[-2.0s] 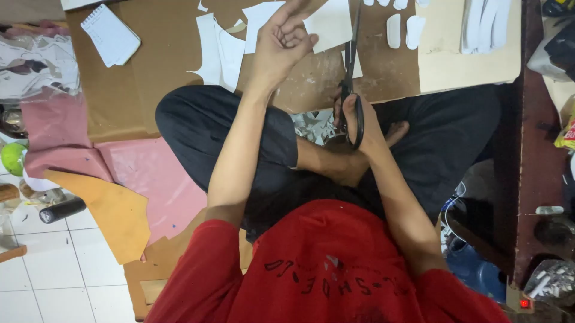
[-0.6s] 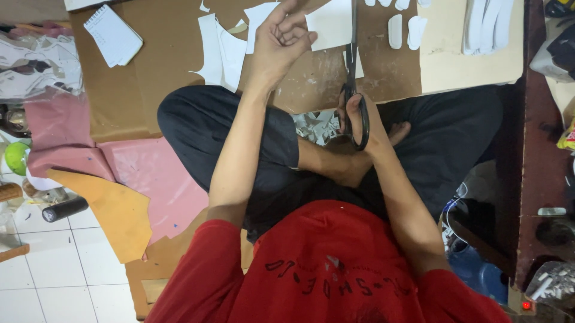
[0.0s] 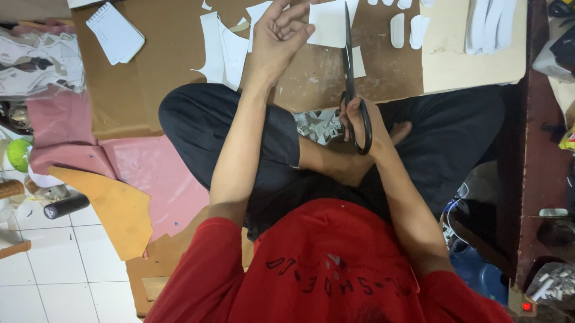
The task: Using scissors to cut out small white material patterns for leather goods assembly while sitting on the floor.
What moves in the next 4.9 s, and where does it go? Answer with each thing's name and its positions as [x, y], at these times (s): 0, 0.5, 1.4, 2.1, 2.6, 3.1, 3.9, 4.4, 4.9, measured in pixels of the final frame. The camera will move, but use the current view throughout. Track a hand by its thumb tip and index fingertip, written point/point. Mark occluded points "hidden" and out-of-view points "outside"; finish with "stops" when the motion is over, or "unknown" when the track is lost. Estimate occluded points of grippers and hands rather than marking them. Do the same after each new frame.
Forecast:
black scissors: [350, 88] [344, 89] [339, 94] [340, 94] [345, 86] [341, 93] stops
white material piece: [331, 23] [338, 19] [346, 24] [347, 23] [353, 33] [341, 45] [328, 52] [328, 46] [322, 44]
left hand: [310, 31]/outside [336, 45]/[315, 29] [328, 42]/[320, 18] [329, 41]/[323, 16] [337, 51]/[334, 20] [330, 39]/[331, 42] [329, 44]/[331, 44] [325, 39]/[329, 44] [332, 46]/[332, 49]
right hand: [356, 105]/[341, 116] [341, 106]/[330, 116] [338, 110]/[332, 125] [335, 110]/[333, 125] [344, 98]/[338, 116] [337, 110]/[331, 120] [343, 109]/[334, 122] [345, 112]/[334, 125] [343, 115]/[332, 125]

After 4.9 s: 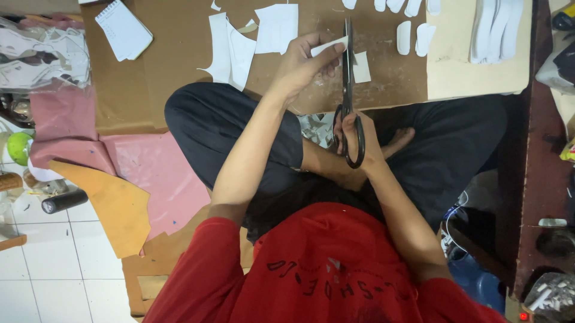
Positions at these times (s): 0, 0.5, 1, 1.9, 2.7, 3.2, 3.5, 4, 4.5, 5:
black scissors: [348, 100] [350, 96] [349, 96] [344, 101] [409, 103] [406, 104] [407, 103] [386, 59] [384, 78] [359, 116]
white material piece: [329, 47] [331, 48] [328, 40] [328, 35] [371, 36] [393, 36] stops
white offcut with pointed corners: [362, 71] [362, 71] [362, 71] [362, 71] [362, 71] [362, 71] [366, 70] [324, 48] [312, 39] [319, 23]
small white rectangular scrap: [361, 67] [361, 67] [361, 67] [361, 67] [361, 67] [361, 67] [361, 67] [361, 67] [353, 88] [348, 109]
left hand: [340, 49]/[340, 52] [342, 54]/[344, 50] [333, 50]/[335, 49] [328, 47]/[322, 52] [395, 40]/[388, 50] [380, 39]/[365, 43] [357, 80]/[345, 35] [315, 49]/[313, 46] [307, 38]/[301, 42] [322, 33]/[314, 19]
right hand: [349, 119]/[337, 127] [353, 115]/[338, 120] [351, 114]/[338, 123] [342, 118]/[338, 129] [419, 113]/[389, 125] [412, 117]/[385, 130] [411, 117]/[385, 126] [371, 80]/[396, 66] [359, 97]/[373, 88] [352, 132]/[348, 130]

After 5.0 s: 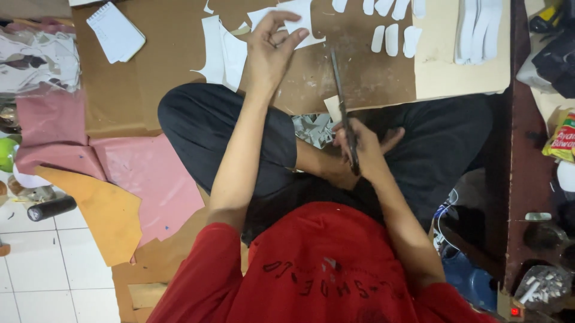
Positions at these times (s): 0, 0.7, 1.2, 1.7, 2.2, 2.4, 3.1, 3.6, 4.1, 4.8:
black scissors: [344, 115] [340, 99] [333, 101] [329, 95] [330, 96] [331, 96] [332, 96] [336, 95] [335, 96] [344, 90]
white offcut with pointed corners: [299, 23] [296, 21] [306, 26] [311, 35] [313, 34] [314, 35] [315, 37] [319, 38] [318, 38] [330, 46]
left hand: [305, 34]/[297, 21] [300, 37]/[296, 12] [307, 43]/[302, 23] [317, 52]/[311, 30] [318, 52]/[314, 30] [321, 53]/[315, 29] [322, 56]/[317, 31] [325, 58]/[320, 33] [324, 57]/[321, 32] [336, 67]/[335, 40]
right hand: [338, 130]/[334, 129] [329, 124]/[340, 110] [331, 116]/[323, 122] [327, 106]/[325, 124] [331, 106]/[326, 124] [331, 106]/[327, 126] [330, 106]/[326, 125] [331, 105]/[328, 122] [330, 105]/[325, 117] [344, 102]/[337, 119]

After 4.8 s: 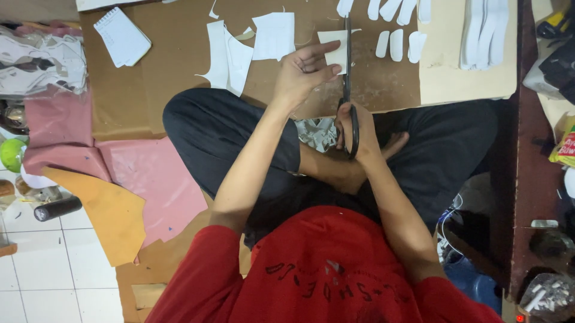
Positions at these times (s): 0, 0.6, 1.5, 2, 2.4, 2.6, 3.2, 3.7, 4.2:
black scissors: [347, 94] [352, 88] [352, 97] [346, 102] [343, 105] [342, 105] [340, 98] [340, 98] [338, 103]
white offcut with pointed corners: [333, 51] [341, 56] [331, 41] [325, 42] [324, 42] [330, 39] [328, 46] [331, 43] [332, 41]
left hand: [339, 72]/[338, 45] [341, 80]/[343, 51] [315, 55]/[311, 22] [309, 48]/[301, 16] [306, 42]/[297, 17] [321, 59]/[306, 40] [331, 61]/[327, 47] [327, 58]/[320, 44] [324, 57]/[317, 39]
right hand: [347, 106]/[339, 122] [352, 103]/[343, 114] [353, 112]/[342, 123] [348, 114]/[339, 129] [346, 116]/[337, 134] [338, 118]/[335, 125] [335, 111]/[331, 126] [340, 112]/[333, 127] [339, 116]/[332, 129]

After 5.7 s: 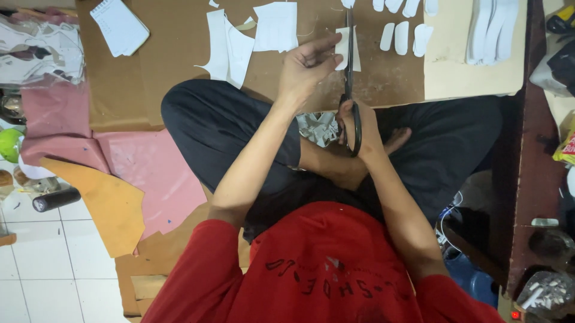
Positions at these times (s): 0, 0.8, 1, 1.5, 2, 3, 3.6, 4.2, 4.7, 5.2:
black scissors: [348, 90] [344, 98] [344, 99] [344, 102] [343, 102] [344, 108] [356, 114] [394, 112] stops
white offcut with pointed corners: [346, 48] [330, 65] [329, 64] [328, 59] [325, 62] [320, 54] [320, 54] hidden hidden hidden
left hand: [339, 62]/[338, 39] [333, 57]/[336, 60] [333, 57]/[335, 61] [331, 53]/[334, 59] [337, 66]/[335, 68] [329, 63]/[327, 66] [323, 64]/[324, 53] [388, 38]/[372, 41] [334, 95]/[340, 64] [343, 120]/[346, 114]
right hand: [346, 102]/[339, 118] [347, 113]/[333, 123] [347, 114]/[334, 124] [347, 118]/[335, 129] [348, 117]/[332, 127] [350, 122]/[339, 135] [360, 130]/[349, 143] [401, 122]/[376, 138] [398, 121]/[372, 131] [399, 122]/[369, 137]

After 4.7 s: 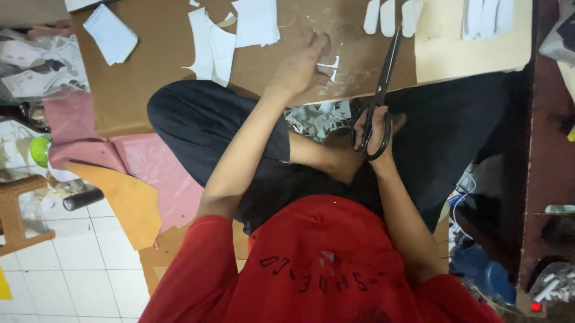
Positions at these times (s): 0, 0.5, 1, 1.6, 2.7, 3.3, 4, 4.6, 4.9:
black scissors: [379, 97] [381, 101] [376, 102] [328, 118] [318, 97] [320, 97] [320, 99] [323, 93] [323, 91]
larger white square sheet: [257, 22] [257, 22] [257, 22] [298, 12] [319, 34] [320, 36] [322, 35] [326, 41] [327, 41]
left hand: [323, 85]/[324, 52] [331, 111]/[334, 105] [253, 0]/outside [278, 22]/[274, 3] [303, 59]/[298, 31] [305, 60]/[301, 32] [307, 59]/[303, 32] [310, 67]/[308, 31] [311, 66]/[308, 32]
right hand: [386, 109]/[363, 120] [388, 110]/[360, 127] [378, 115]/[359, 126] [322, 134]/[324, 135] [318, 108]/[314, 124] [320, 109]/[317, 126] [317, 107]/[320, 130] [320, 104]/[320, 124] [322, 99]/[321, 123]

